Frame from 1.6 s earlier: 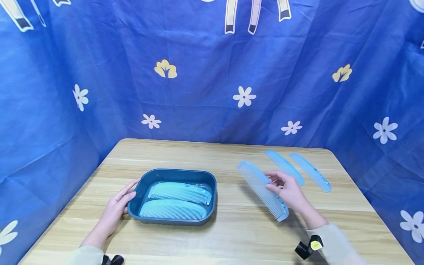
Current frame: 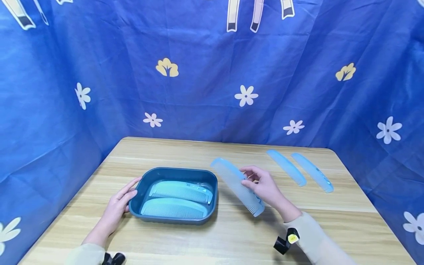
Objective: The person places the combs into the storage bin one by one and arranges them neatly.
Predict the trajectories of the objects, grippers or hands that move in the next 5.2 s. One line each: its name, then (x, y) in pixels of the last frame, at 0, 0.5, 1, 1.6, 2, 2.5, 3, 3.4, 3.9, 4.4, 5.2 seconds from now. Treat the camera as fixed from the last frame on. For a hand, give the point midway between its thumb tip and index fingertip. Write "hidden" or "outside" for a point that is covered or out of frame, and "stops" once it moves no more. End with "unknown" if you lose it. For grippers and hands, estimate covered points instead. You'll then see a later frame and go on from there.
light blue plastic comb: (239, 185) (231, 180) (221, 178) (206, 178) (196, 178) (188, 180) (184, 185) (179, 192) (177, 199) (176, 207) (176, 208)
right hand: (229, 177) (223, 171) (213, 170) (198, 170) (188, 169) (179, 172) (174, 178) (170, 185) (168, 193) (169, 195) (177, 179)

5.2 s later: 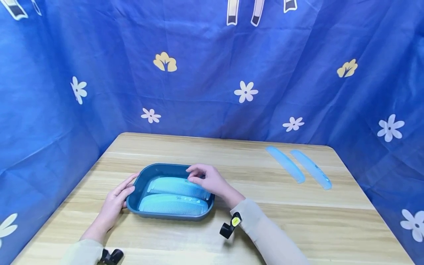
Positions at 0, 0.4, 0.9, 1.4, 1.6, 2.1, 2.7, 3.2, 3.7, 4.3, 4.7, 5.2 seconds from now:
right hand: (175, 176) (185, 170) (195, 168) (203, 168) (206, 168) (213, 169) (224, 170) (232, 168) (241, 170) (254, 166) (265, 162) (275, 159)

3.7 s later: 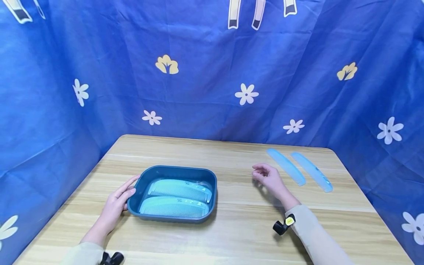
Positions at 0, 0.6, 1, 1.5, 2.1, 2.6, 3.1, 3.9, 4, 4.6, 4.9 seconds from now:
light blue plastic comb: (288, 166) (288, 166) (288, 166) (288, 166) (288, 166) (285, 164) (287, 169) (286, 170) (286, 170) (282, 168) (278, 167)
right hand: (242, 171) (255, 168) (265, 164) (275, 161) (277, 161) (276, 163) (279, 163) (278, 162) (277, 162) (273, 160) (270, 159)

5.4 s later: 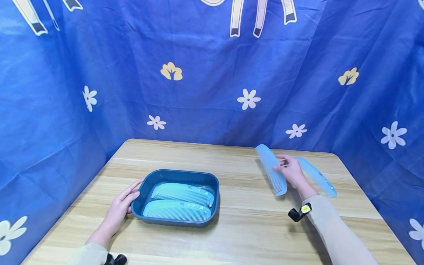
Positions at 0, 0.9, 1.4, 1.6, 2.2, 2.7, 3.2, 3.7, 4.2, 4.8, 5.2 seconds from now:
light blue plastic comb: (272, 169) (255, 168) (244, 170) (238, 171) (219, 170) (205, 170) (198, 171) (190, 176) (187, 185) (184, 192) (184, 191)
right hand: (264, 162) (246, 161) (235, 162) (229, 163) (210, 162) (197, 163) (188, 164) (181, 169) (176, 178) (178, 180) (182, 173)

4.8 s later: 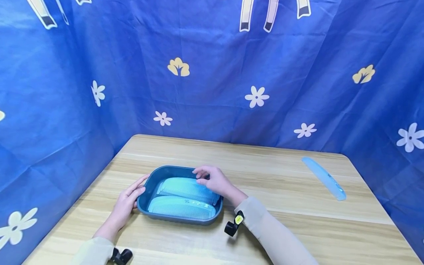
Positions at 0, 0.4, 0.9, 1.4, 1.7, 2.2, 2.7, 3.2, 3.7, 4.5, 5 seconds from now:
right hand: (183, 177) (187, 171) (199, 165) (207, 164) (212, 164) (221, 166) (232, 170) (243, 170) (257, 173) (278, 178) (289, 178)

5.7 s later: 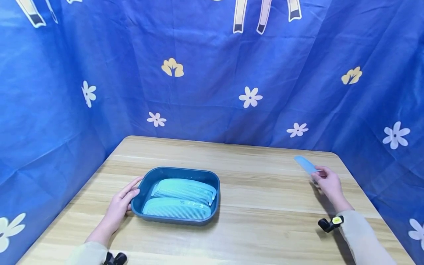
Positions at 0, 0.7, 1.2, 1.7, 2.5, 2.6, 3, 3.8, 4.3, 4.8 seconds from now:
light blue plastic comb: (315, 174) (315, 174) (315, 174) (316, 175) (317, 174) (317, 174) (317, 175) (309, 174) (301, 175) (295, 174)
right hand: (304, 171) (312, 169) (312, 170) (308, 171) (308, 171) (308, 171) (310, 169) (301, 166) (293, 166) (287, 165)

